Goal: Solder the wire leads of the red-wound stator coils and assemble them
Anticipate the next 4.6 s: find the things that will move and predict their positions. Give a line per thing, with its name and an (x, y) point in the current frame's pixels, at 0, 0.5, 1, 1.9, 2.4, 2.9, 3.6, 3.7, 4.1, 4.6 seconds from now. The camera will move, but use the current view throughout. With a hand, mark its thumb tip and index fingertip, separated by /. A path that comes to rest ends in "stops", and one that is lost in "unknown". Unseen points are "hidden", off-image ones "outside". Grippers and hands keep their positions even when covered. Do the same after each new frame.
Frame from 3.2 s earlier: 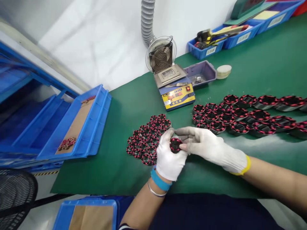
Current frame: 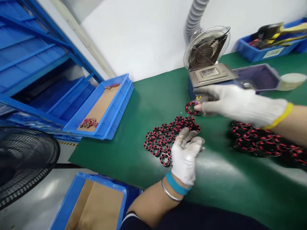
red-wound stator coil: hidden (198, 133) (219, 57) (214, 63) hidden hidden hidden hidden hidden hidden
red-wound stator coil: hidden hidden hidden hidden hidden hidden (204, 152) (204, 152) (211, 153) (221, 149)
left hand: (204, 137)/(191, 131) (205, 140)/(192, 132) (202, 140)/(198, 136) (203, 141)/(200, 138) (202, 142)/(197, 135) (180, 134)/(179, 129) (219, 158)/(206, 138) (218, 158)/(208, 137) (214, 159)/(214, 143) (209, 146)/(204, 152)

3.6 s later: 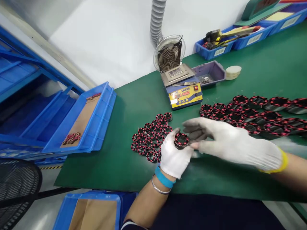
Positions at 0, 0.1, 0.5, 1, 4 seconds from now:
red-wound stator coil: (181, 141) (181, 141) (187, 141) (192, 135) (179, 72)
left hand: (193, 144)/(181, 128) (192, 143)/(182, 127) (190, 145)/(187, 131) (177, 134)/(179, 140) (180, 132)/(173, 128)
right hand: (188, 143)/(181, 129) (187, 142)/(180, 129) (189, 142)/(186, 130) (194, 137)/(191, 126) (176, 77)/(178, 71)

